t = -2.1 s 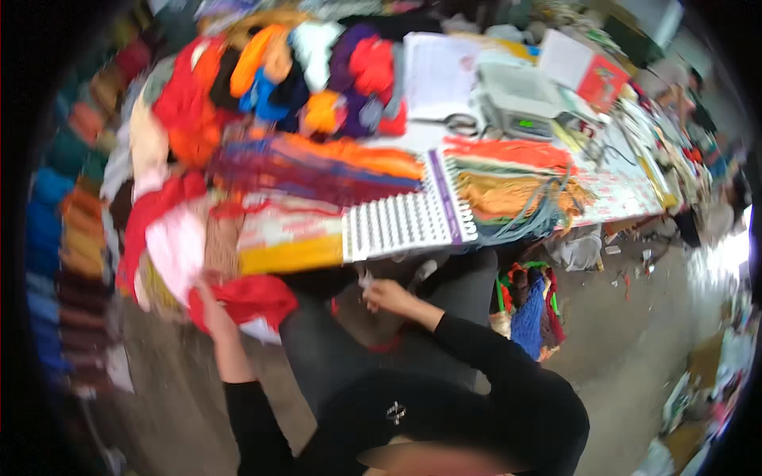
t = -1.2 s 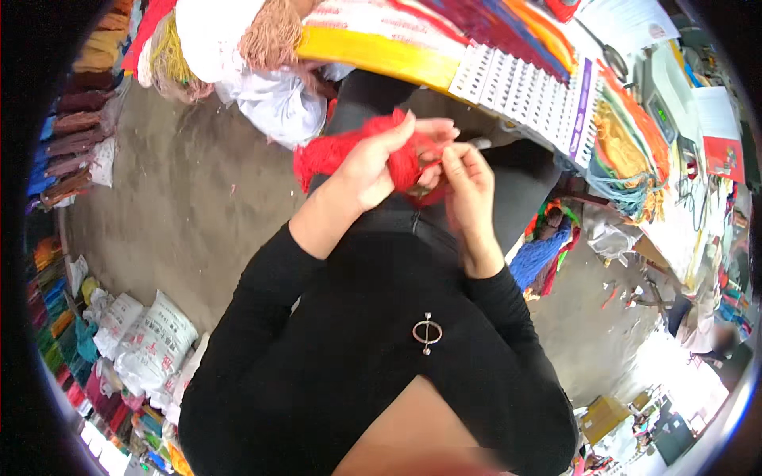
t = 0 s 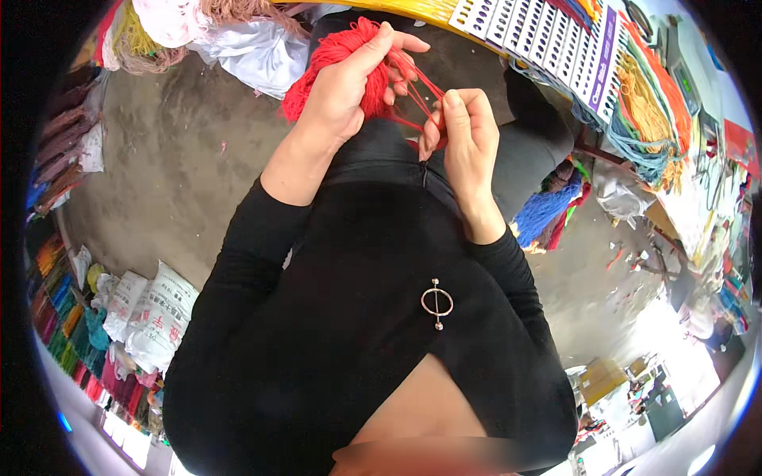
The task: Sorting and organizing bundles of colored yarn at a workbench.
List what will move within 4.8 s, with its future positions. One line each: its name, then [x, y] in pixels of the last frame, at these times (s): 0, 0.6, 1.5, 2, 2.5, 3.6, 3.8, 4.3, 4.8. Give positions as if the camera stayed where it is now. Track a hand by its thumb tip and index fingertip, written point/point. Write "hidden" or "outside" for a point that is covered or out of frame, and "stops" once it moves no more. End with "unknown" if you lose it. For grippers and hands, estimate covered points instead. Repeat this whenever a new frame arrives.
loose red yarn skein: [333, 65] [344, 60] [353, 77] [354, 68] [364, 56] [360, 50] [357, 48] [353, 50] [377, 55]
small bunch of red yarn strands: [423, 95] [424, 91] [488, 72] [467, 75] [479, 69] [473, 74] [471, 76] [479, 78] [511, 65]
left hand: [381, 30]/[420, 48] [394, 26]/[429, 49] [400, 22]/[448, 76] [435, 39]/[479, 64] [414, 18]/[453, 32] [412, 12]/[457, 34] [414, 11]/[458, 31] [415, 8]/[462, 27] [419, 9]/[472, 64]
right hand: [454, 96]/[442, 107] [448, 97]/[438, 112] [540, 91]/[526, 96] [453, 80]/[445, 81] [493, 83]/[478, 94] [490, 91]/[473, 96] [481, 94]/[464, 99] [493, 94]/[477, 107] [571, 99]/[555, 104]

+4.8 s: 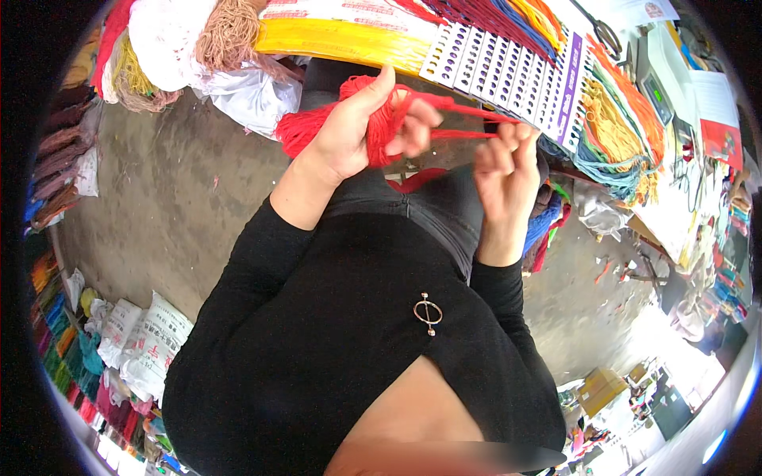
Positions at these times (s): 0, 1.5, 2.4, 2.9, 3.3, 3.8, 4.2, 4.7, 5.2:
loose red yarn skein: [351, 117] [347, 118] [326, 118] [195, 131] [195, 163] [372, 47] [396, 47] [399, 30] [400, 33]
small bunch of red yarn strands: [470, 115] [460, 128] [452, 126] [515, 39] [580, 91] [599, 111] [597, 106] [601, 111] [585, 98]
left hand: [386, 69]/[435, 119] [418, 91]/[447, 99] [364, 101]/[374, 120] [112, 155]/[118, 152] [106, 178]/[110, 161] [407, 5]/[430, 14] [449, 25]/[454, 36] [453, 31]/[455, 39] [461, 32]/[466, 41]
right hand: [529, 139]/[513, 146] [470, 138]/[451, 146] [504, 134]/[503, 129] unknown

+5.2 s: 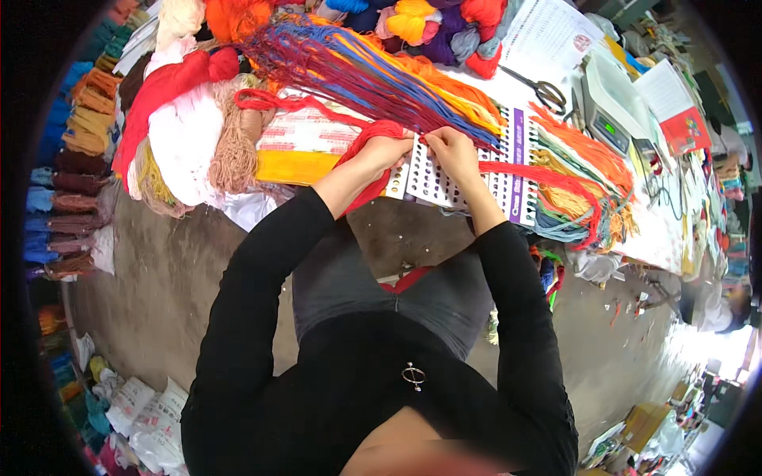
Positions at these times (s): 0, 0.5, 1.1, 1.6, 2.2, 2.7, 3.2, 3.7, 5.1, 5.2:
loose red yarn skein: [369, 155] [371, 152] [330, 150] [328, 152] [330, 149] [329, 150] [328, 151] [324, 151] [344, 163] [345, 163]
small bunch of red yarn strands: [530, 173] [538, 174] [491, 164] [491, 164] [491, 164] [491, 164] [491, 164] [491, 164] [501, 178] [501, 178]
left hand: [418, 143]/[423, 151] [410, 137]/[405, 153] [370, 123]/[375, 139] [365, 132]/[368, 145] [364, 134]/[370, 142] unknown
right hand: [430, 137]/[432, 142] [420, 142]/[431, 137] [451, 120]/[454, 104] [519, 4]/[534, 17] [552, 22]/[553, 26] [559, 30]/[566, 34] [557, 33]/[562, 35] [525, 40]/[523, 41] [428, 150]/[436, 140] [428, 150]/[436, 141]

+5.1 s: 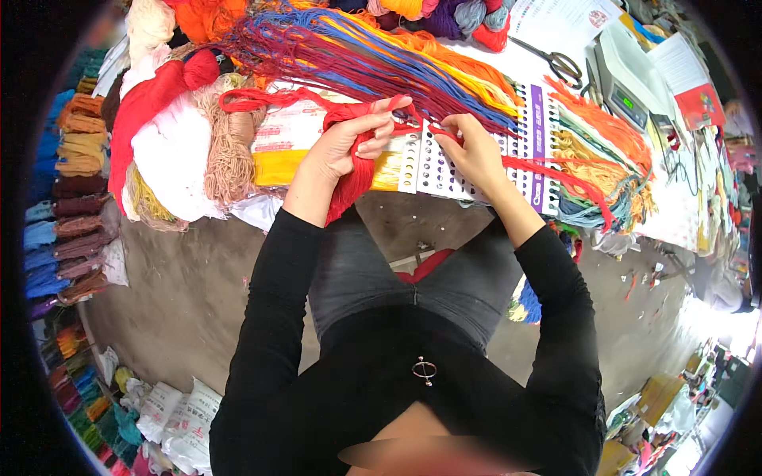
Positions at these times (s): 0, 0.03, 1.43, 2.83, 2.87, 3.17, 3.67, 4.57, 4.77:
loose red yarn skein: [351, 161] [352, 160] [346, 155] [343, 151] [346, 149] [327, 128] [371, 137] [136, 136] [119, 158]
small bunch of red yarn strands: [524, 165] [524, 166] [518, 165] [307, 111] [309, 108] [377, 114] [316, 101] [358, 110] [347, 110]
twisted red yarn hank: [149, 98] [149, 98] [149, 98] [149, 98] [149, 98] [149, 98] [149, 98] [172, 80] [147, 91]
pale pink yarn skein: [173, 157] [173, 157] [173, 157] [173, 157] [173, 157] [173, 157] [173, 157] [173, 157] [163, 140]
white perforated thread card: [425, 157] [427, 158] [430, 156] [421, 164] [421, 162] [424, 162] [434, 169] [425, 167] [425, 167]
left hand: [389, 115]/[410, 105] [390, 116]/[410, 106] [368, 108]/[383, 100] [410, 129]/[404, 102] [409, 129]/[404, 103] [376, 108]/[370, 92] [387, 147]/[385, 134] [168, 77]/[165, 64] [123, 103]/[117, 99]
right hand: [443, 137]/[451, 124] [443, 136]/[450, 125] [439, 140]/[449, 129] [441, 129]/[450, 127] [443, 131]/[452, 128] [425, 138]/[441, 127] [434, 138]/[449, 127] [311, 76]/[318, 67] [264, 63]/[268, 59]

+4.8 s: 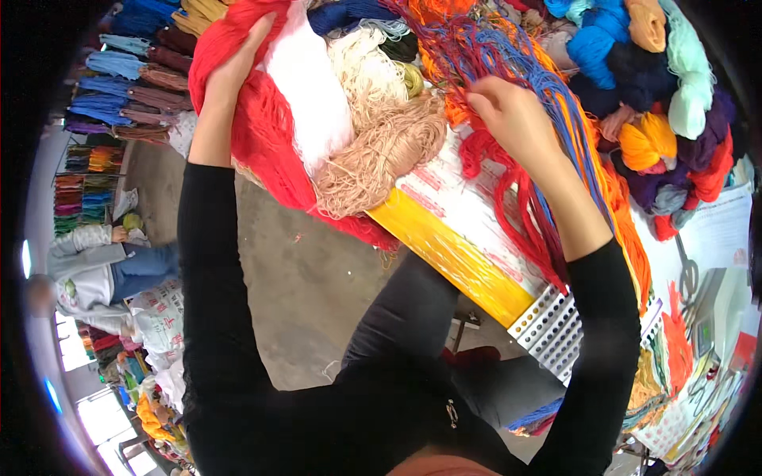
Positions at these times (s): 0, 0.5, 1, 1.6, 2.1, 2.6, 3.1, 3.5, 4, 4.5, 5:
loose red yarn skein: [244, 83] [250, 91] [263, 108] [266, 118] [282, 95] [262, 215] [442, 279] [456, 278] [460, 277] [457, 273] [506, 270]
printed color chart sheets: [720, 214] [720, 214] [720, 214] [720, 214] [720, 214] [727, 234] [730, 232] [730, 235] [734, 252] [747, 244] hidden
twisted red yarn hank: [318, 22] [249, 11] [257, 22] [237, 20] outside [272, 19] stops
pale pink yarn skein: [310, 89] [310, 86] [323, 97] [314, 99] [308, 110] stops
navy blue yarn bundle: [348, 14] [348, 14] [280, 11] [359, 10] stops
left hand: [279, 21]/[273, 8] [271, 20]/[220, 23] [296, 33]/[226, 27] [266, 39]/[239, 44] [302, 32]/[284, 9] [224, 153]/[208, 120] [476, 257]/[489, 244] [492, 260]/[503, 251] [494, 257]/[506, 249] [493, 254]/[503, 244] [582, 285]/[586, 196]
right hand: [478, 97]/[482, 92] [424, 7]/outside outside outside [485, 150]/[487, 132] [733, 198]/[730, 210] [730, 199]/[729, 207] [739, 222]/[739, 229] [749, 237]/[745, 245] unknown

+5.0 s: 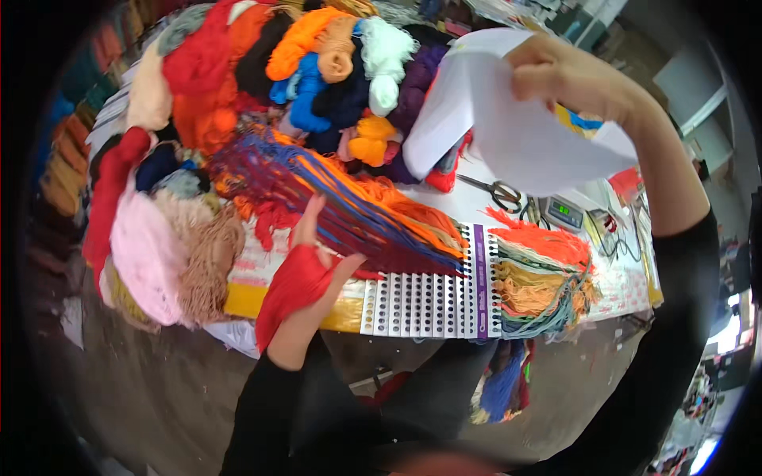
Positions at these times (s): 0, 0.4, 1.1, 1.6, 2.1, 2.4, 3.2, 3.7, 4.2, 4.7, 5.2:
loose red yarn skein: [292, 286] [253, 260] [211, 351] [227, 326] [261, 312] [270, 305] [209, 364] [222, 353] [241, 359] [320, 298] [287, 346]
printed color chart sheets: [506, 113] [469, 263] [365, 409] [380, 265] [348, 268] [355, 252] [503, 127] [497, 132] [500, 140] [508, 158] [508, 158]
left hand: [353, 258]/[311, 204] [310, 216]/[314, 202] [248, 298]/[261, 283] [264, 269]/[277, 257] [256, 239]/[267, 249] [294, 249]/[310, 237] [145, 334]/[156, 319] [177, 336]/[186, 325] [197, 339]/[210, 335] [355, 280]/[368, 281] [296, 327]/[323, 320]
right hand: [516, 83]/[518, 80] [540, 118]/[563, 92] unknown

